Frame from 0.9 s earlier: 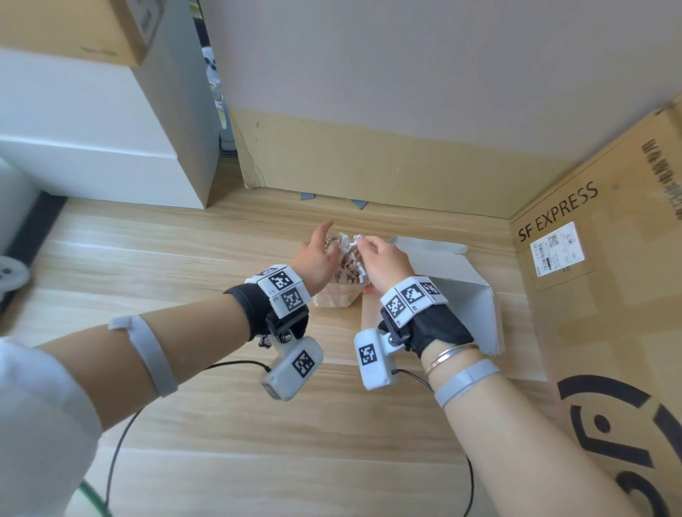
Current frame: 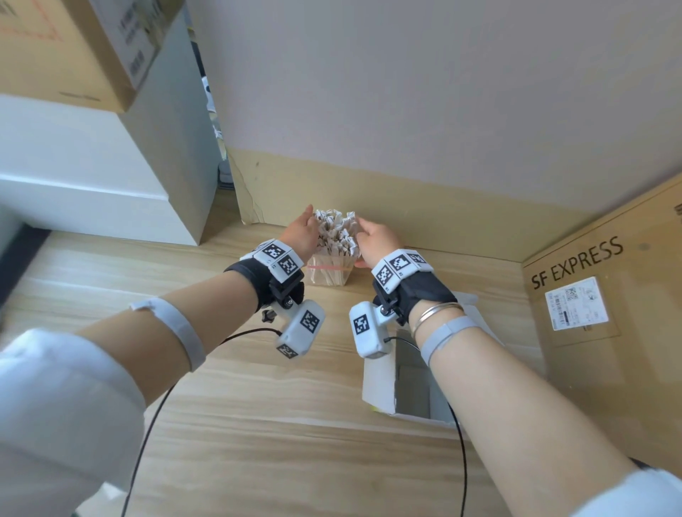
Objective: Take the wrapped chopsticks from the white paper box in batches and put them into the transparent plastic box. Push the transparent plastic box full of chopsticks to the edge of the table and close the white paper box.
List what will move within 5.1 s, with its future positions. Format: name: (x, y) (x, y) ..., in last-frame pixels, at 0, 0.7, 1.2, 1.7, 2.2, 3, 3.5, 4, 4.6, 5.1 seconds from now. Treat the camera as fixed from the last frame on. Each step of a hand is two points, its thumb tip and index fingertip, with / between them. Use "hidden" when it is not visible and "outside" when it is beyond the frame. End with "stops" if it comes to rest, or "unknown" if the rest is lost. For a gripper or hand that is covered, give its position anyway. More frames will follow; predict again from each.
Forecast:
white paper box: (418, 375) (418, 375) (418, 375) (418, 375) (412, 415) (393, 406) (399, 400) (415, 420) (430, 440) (416, 418)
left hand: (311, 216)/(309, 202) (314, 238)/(308, 221) (377, 318)/(374, 298) (401, 368)/(385, 321) (333, 349)/(329, 331) (319, 292)/(317, 284) (337, 350)/(332, 318) (334, 315)/(340, 309) (390, 404)/(400, 331) (384, 359)/(346, 301)
right hand: (359, 232)/(354, 214) (389, 252)/(370, 258) (421, 311)/(399, 314) (447, 348)/(427, 347) (439, 361)/(453, 328) (446, 321)/(442, 327) (439, 341)/(453, 317) (459, 367)/(441, 367) (446, 353)/(441, 354) (414, 357)/(445, 323)

